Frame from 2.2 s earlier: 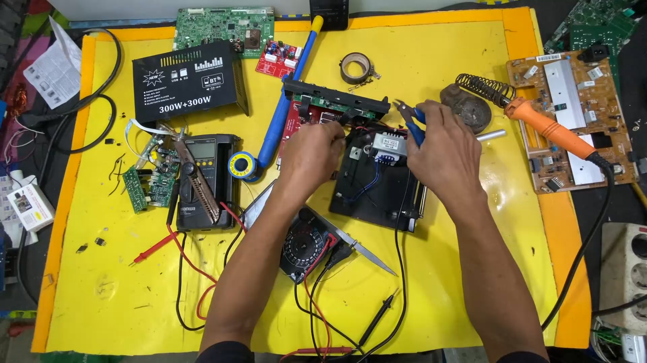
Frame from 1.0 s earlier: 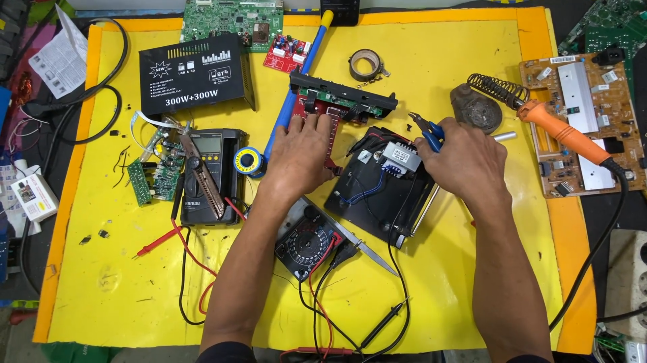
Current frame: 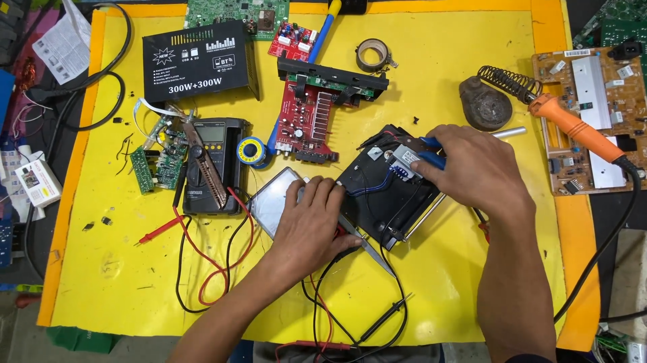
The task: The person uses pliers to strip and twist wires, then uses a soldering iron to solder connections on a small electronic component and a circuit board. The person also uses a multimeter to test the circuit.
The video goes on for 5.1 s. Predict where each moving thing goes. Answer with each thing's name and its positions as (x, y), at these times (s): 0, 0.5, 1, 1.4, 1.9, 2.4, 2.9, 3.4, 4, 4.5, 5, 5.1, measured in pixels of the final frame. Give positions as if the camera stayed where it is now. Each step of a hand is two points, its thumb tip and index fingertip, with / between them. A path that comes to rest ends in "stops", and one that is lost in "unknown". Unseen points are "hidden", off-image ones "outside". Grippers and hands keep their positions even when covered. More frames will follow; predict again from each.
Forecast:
blue-handled cutting pliers: (427, 150) (406, 152) (393, 161) (416, 149) (398, 166) (438, 117) (420, 127) (427, 122) (416, 122) (424, 125) (409, 124) (407, 124)
black chassis with transformer: (392, 187) (380, 191) (372, 193) (384, 182) (374, 194) (386, 192) stops
analog multimeter: (295, 214) (280, 202) (276, 199) (277, 201) (266, 199) stops
left hand: (361, 241)/(342, 195) (342, 234)/(330, 206) (332, 230)/(327, 214) (328, 232)/(324, 186) (315, 234)/(313, 228) (372, 148)/(358, 165) (390, 130)/(393, 129) (389, 138)/(392, 137) (386, 140)/(389, 140) (385, 140)/(386, 138) (389, 142)/(392, 144) (389, 142)/(392, 144)
right hand: (420, 167)/(432, 138) (391, 173)/(412, 140) (381, 184)/(393, 149) (399, 169)/(423, 137) (384, 182)/(412, 157) (425, 124)/(438, 116) (400, 128)/(401, 121) (409, 125)/(409, 124) (407, 125)/(408, 115) (413, 131)/(423, 113) (405, 130)/(412, 116) (403, 129)/(411, 117)

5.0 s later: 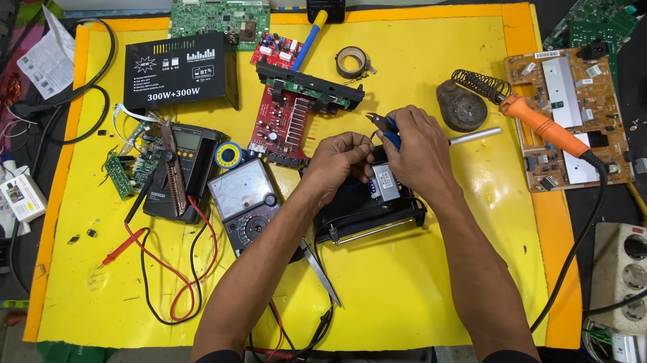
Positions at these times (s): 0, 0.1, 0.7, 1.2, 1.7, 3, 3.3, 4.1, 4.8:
blue-handled cutting pliers: (386, 128) (385, 128) (401, 136) hidden hidden (393, 151) (393, 149) (396, 141) (405, 136)
left hand: (368, 146)/(371, 148) (368, 146)/(371, 148) (364, 146)/(368, 142) (364, 145)/(371, 133) (366, 148)/(376, 130) (366, 150)/(378, 133) (365, 149)/(378, 133) (368, 148)/(373, 147) (376, 137)/(378, 123)
right hand: (383, 134)/(389, 120) (381, 133)/(387, 122) (398, 147)/(410, 135) (401, 156)/(394, 151) (400, 153)/(387, 138) (396, 152)/(391, 140) (396, 155)/(392, 143) (386, 142)/(380, 137) (384, 140)/(383, 137)

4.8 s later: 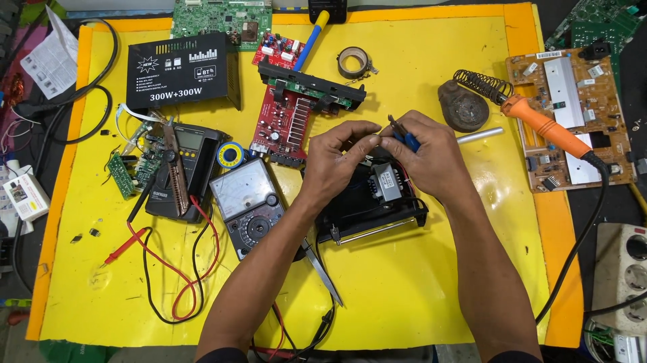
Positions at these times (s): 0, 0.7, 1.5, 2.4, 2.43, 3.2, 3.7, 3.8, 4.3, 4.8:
blue-handled cutting pliers: (405, 135) (401, 135) (407, 128) (416, 122) (416, 122) (396, 133) (396, 135) (397, 134) (405, 127) (414, 125)
left hand: (376, 136)/(378, 123) (368, 126)/(375, 133) (310, 104)/(323, 130) (365, 154)/(357, 155) (365, 153)/(360, 153) (374, 154)/(376, 156) (372, 154)/(374, 154) (371, 154)/(374, 153) (368, 151)/(372, 153) (368, 149)/(373, 152)
right hand: (384, 139)/(383, 136) (384, 136)/(381, 135) (385, 132)/(382, 132) (392, 125)/(391, 122) (393, 124)/(392, 121) (379, 135)/(381, 145) (376, 140)/(374, 139) (379, 135)/(377, 139) (384, 133)/(383, 139) (394, 117)/(398, 139)

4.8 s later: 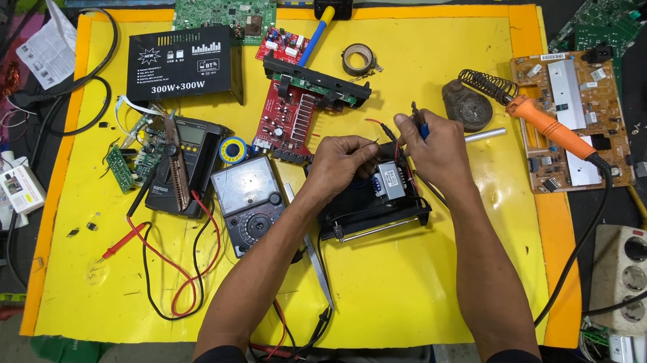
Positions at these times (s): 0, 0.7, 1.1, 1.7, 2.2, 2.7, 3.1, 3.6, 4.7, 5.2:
blue-handled cutting pliers: (421, 123) (427, 174) stops
orange soldering iron: (543, 121) (543, 121) (539, 128) (456, 137) (407, 132) (443, 143) (473, 187) (463, 185) stops
left hand: (373, 147)/(378, 150) (379, 146)/(367, 137) (372, 145)/(371, 142) (378, 149)/(380, 142) (387, 154)/(388, 150) (382, 147)/(385, 147) (372, 140)/(375, 144) stops
right hand: (401, 115)/(404, 137) (471, 143)/(475, 148) (565, 141)/(561, 125) (440, 157)/(450, 141) (395, 142)/(396, 132) (434, 148)/(442, 132) (465, 184)/(470, 171) (455, 184)/(456, 173) (449, 186)/(451, 178) (454, 184)/(456, 179)

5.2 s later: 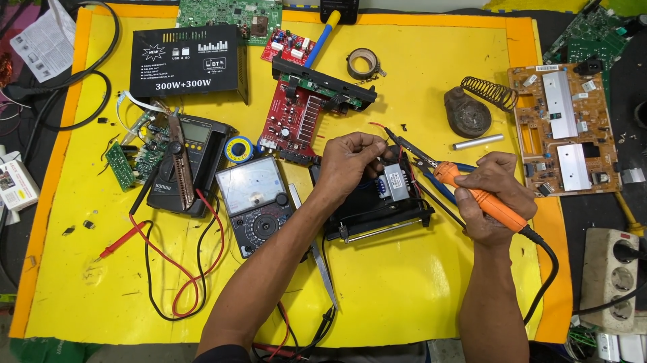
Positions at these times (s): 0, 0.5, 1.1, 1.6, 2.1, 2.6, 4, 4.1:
blue-handled cutting pliers: (435, 176) (435, 176) (435, 176) (435, 176) (436, 173) (454, 162) (411, 162) (410, 162)
orange soldering iron: (472, 190) (470, 189) (516, 179) (563, 144) (541, 133) stops
left hand: (381, 145)/(385, 147) (381, 144)/(385, 146) (380, 145)/(385, 147) (381, 147)/(385, 149) (383, 148)/(386, 146) (390, 154)/(391, 150) (395, 153)/(398, 153) (395, 154)/(398, 153)
right hand: (462, 186)/(464, 182) (460, 188)/(460, 180) (510, 172)/(512, 164) (558, 134)/(559, 131) (427, 189)/(438, 159) (445, 165)/(448, 141) (404, 166)/(403, 148) (403, 164)/(404, 147)

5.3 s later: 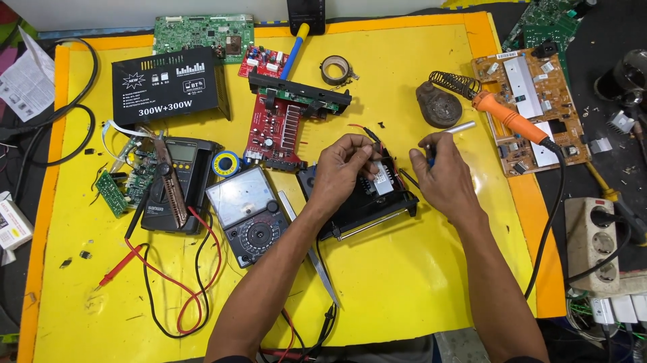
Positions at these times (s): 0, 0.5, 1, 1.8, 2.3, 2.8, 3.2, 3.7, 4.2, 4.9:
blue-handled cutting pliers: (430, 156) hidden hidden (410, 166) (418, 161) (443, 164) stops
orange soldering iron: (503, 115) (503, 115) (503, 115) (503, 115) (503, 115) (503, 115) (509, 116) (550, 148) (499, 88) (467, 108)
left hand: (368, 149)/(374, 147) (378, 153)/(381, 152) (378, 154)/(381, 154) (387, 155)/(384, 159) (384, 153)/(381, 158) (379, 150)/(380, 149) (367, 140)/(376, 136) (312, 137)/(312, 136) (299, 135)/(293, 138) (231, 149)/(220, 157)
right hand: (415, 151)/(425, 144) (383, 165)/(385, 140) (387, 164)/(384, 141) (400, 170)/(386, 153) (402, 158)/(398, 134) (444, 147)/(455, 135) (498, 107)/(494, 101) (539, 139)/(546, 139) (487, 81)/(496, 71) (456, 97)/(462, 89)

